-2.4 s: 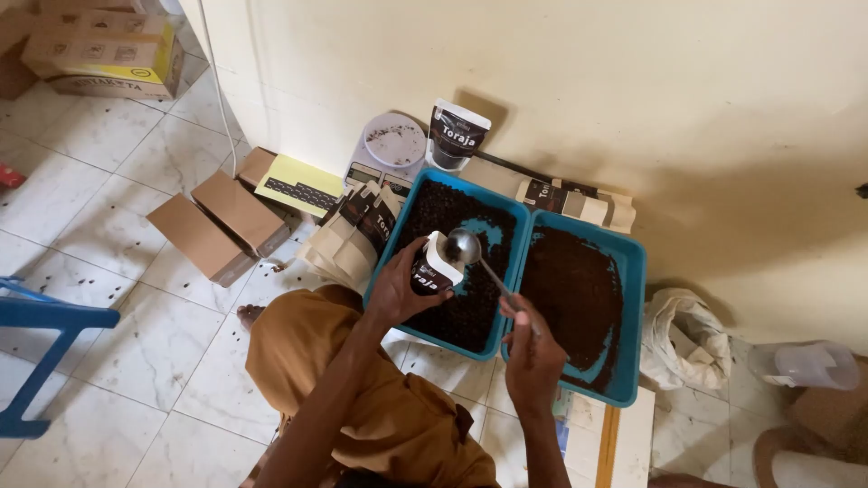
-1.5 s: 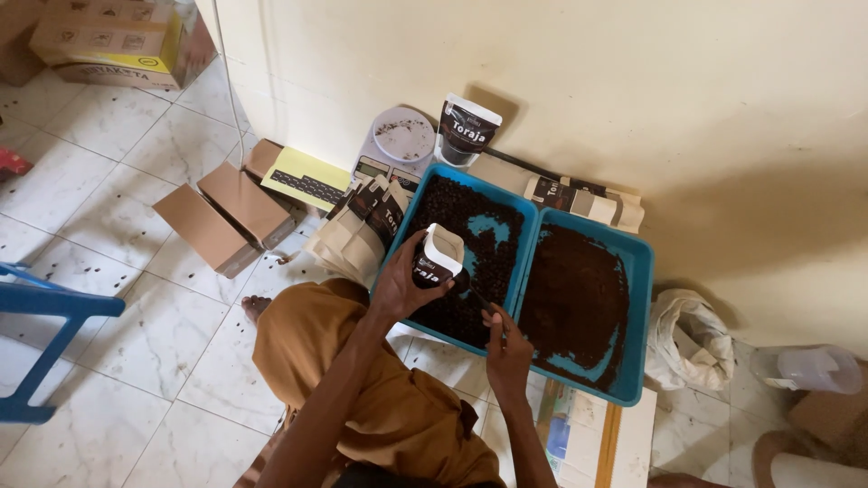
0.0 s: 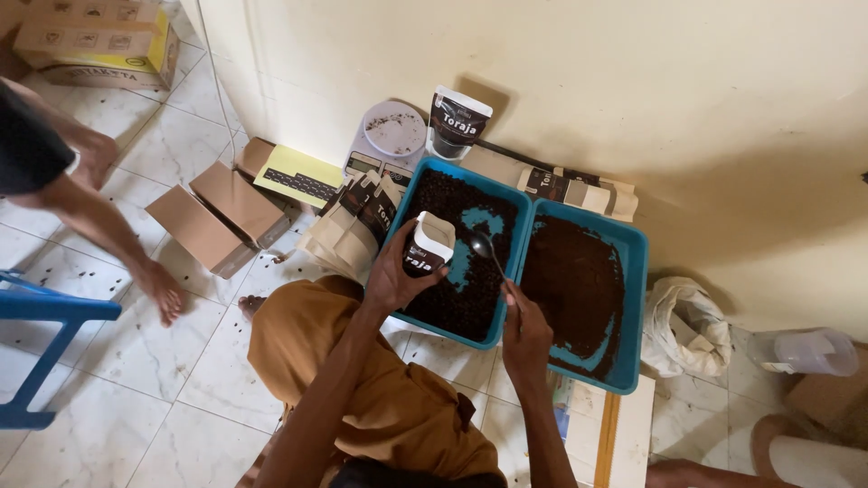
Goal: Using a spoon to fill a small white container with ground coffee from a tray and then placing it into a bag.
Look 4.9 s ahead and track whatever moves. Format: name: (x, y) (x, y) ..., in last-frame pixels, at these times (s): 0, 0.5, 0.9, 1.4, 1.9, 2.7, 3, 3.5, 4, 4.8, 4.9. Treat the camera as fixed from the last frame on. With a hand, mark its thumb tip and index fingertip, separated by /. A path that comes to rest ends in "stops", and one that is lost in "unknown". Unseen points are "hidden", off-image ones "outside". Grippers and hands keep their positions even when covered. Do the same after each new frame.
long metal spoon: (496, 266) (475, 281) (477, 278) (523, 262) (495, 254) (489, 295) (492, 290) (504, 285) (520, 256) (492, 277) (489, 282)
right hand: (516, 304)/(513, 281) (491, 298)/(486, 284) (509, 293)/(499, 285) (557, 293)/(549, 277) (516, 301)/(511, 277) (510, 330)/(504, 310) (520, 317)/(514, 302) (538, 309)/(532, 298) (560, 293)/(550, 274) (510, 309)/(505, 290) (510, 307)/(505, 290)

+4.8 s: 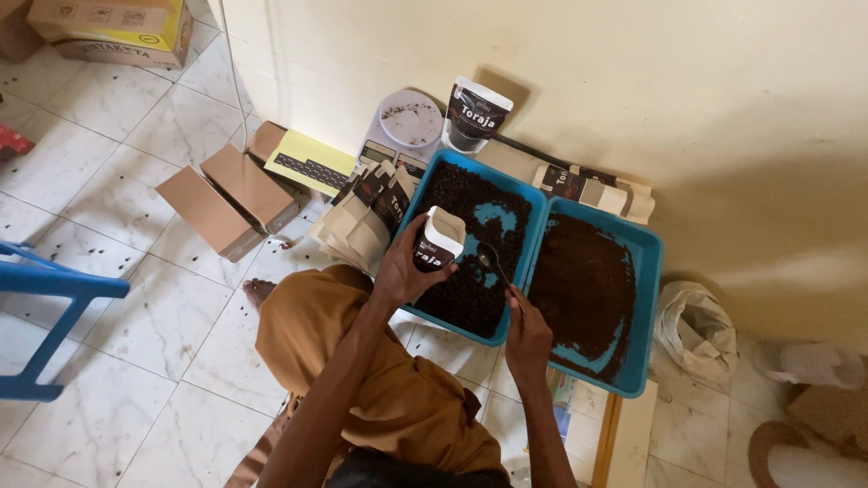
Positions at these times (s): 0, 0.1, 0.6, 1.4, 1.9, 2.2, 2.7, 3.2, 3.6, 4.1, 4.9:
long metal spoon: (500, 274) (497, 279) (492, 277) (530, 249) (503, 259) (492, 265) (486, 281) (489, 282) (531, 259) (505, 254) (481, 292)
right hand: (517, 307)/(513, 287) (518, 305)/(512, 287) (523, 297)/(514, 286) (567, 288)/(556, 269) (520, 299)/(515, 275) (509, 296)/(505, 278) (506, 301)/(498, 284) (524, 303)/(513, 292) (568, 295)/(557, 278) (525, 305)/(520, 279) (497, 315)/(492, 299)

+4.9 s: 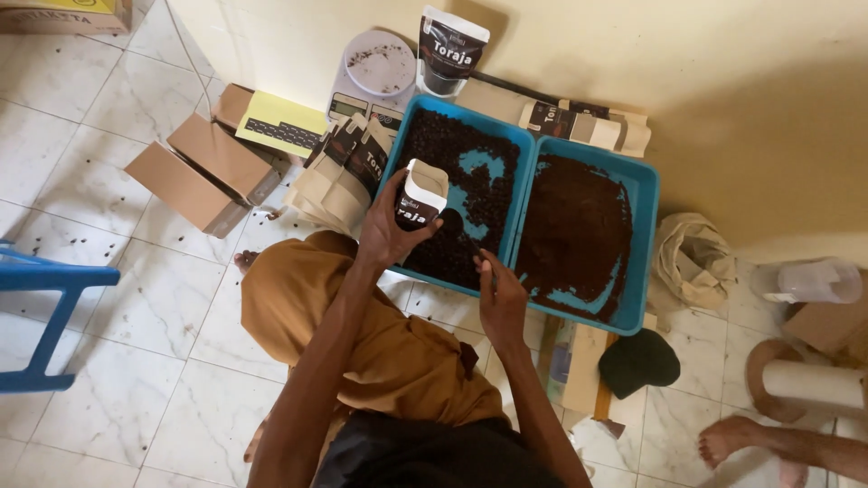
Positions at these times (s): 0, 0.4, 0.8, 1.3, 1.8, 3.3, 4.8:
open black and white Toraja coffee pouch: (420, 195) (419, 193) (419, 193) (420, 197) (420, 197) (432, 216) (421, 211)
long metal spoon: (469, 244) (471, 226) (478, 218) (505, 211) (467, 199) (550, 192) (491, 243)
left hand: (441, 225)/(406, 170) (441, 223)/(406, 167) (440, 225)/(404, 166) (440, 228)/(405, 173) (437, 229)/(403, 174) (443, 246)/(407, 190) (425, 248)/(408, 182)
right hand: (488, 266)/(482, 250) (496, 243)/(489, 231) (510, 232)/(500, 224) (547, 237)/(535, 224) (487, 252)/(485, 226) (568, 251)/(575, 225) (504, 274)/(505, 259)

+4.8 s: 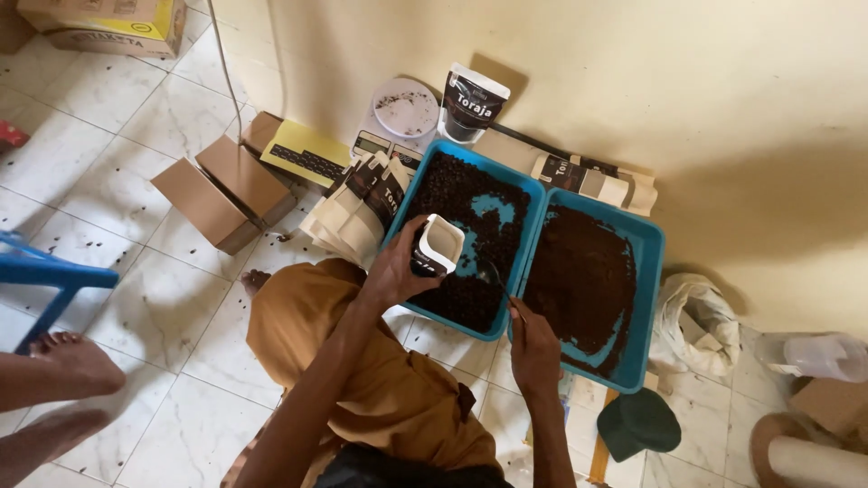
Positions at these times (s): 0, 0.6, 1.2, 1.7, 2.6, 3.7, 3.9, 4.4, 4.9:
open black and white Toraja coffee pouch: (437, 247) (435, 243) (436, 240) (437, 239) (430, 234) stops
long metal spoon: (500, 283) (490, 280) (497, 277) (524, 244) (491, 243) (495, 265) (520, 256) (488, 242) (482, 246)
left hand: (436, 282)/(427, 219) (449, 276)/(428, 206) (450, 271)/(426, 202) (450, 269)/(427, 206) (450, 264)/(417, 204) stops
right hand: (511, 314)/(512, 300) (519, 300)/(511, 289) (538, 296)/(525, 287) (570, 287)/(557, 265) (503, 269)/(499, 251) (532, 288)/(521, 277) (560, 285)/(550, 271) (515, 295)/(508, 267) (497, 280)/(495, 260)

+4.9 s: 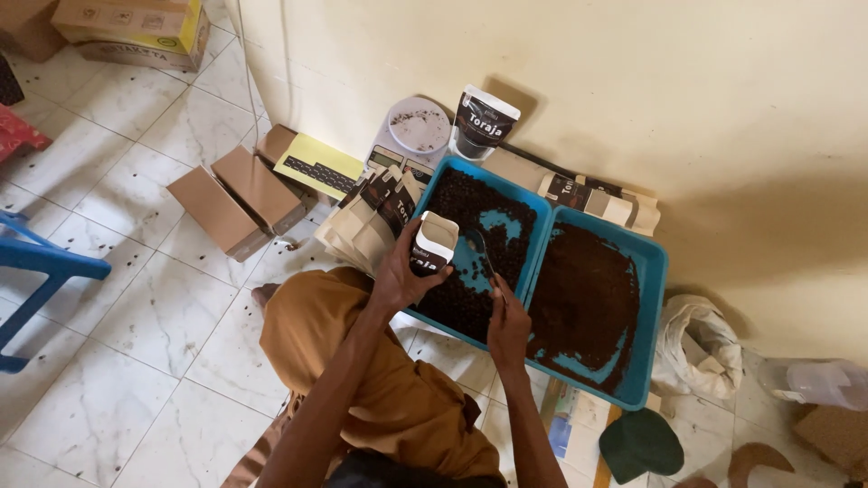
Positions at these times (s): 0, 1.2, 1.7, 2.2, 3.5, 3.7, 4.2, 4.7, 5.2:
long metal spoon: (487, 260) (502, 281) (505, 257) (504, 267) (489, 283) (505, 278) (491, 257) (500, 264) (481, 261)
right hand: (501, 294)/(499, 274) (534, 304)/(524, 292) (540, 300)/(531, 276) (511, 310)/(513, 287) (525, 301)/(514, 291) (542, 303)/(531, 291) (522, 299)/(514, 275) (513, 294)/(512, 274) (498, 288)/(494, 269)

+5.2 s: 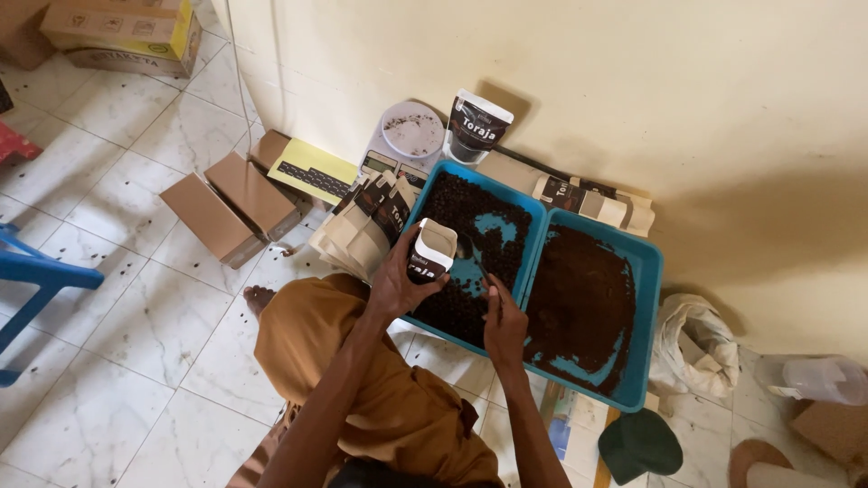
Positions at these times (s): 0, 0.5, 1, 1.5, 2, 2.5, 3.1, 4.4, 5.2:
long metal spoon: (479, 264) (477, 285) (490, 286) (507, 261) (501, 265) (486, 249) (481, 272) (488, 263) (510, 259)
right hand: (496, 291)/(492, 272) (503, 308)/(495, 294) (524, 306)/(514, 296) (547, 304)/(535, 281) (515, 304)/(513, 282) (500, 274)/(497, 257) (501, 293)/(495, 278) (520, 304)/(511, 279) (517, 285)/(518, 268)

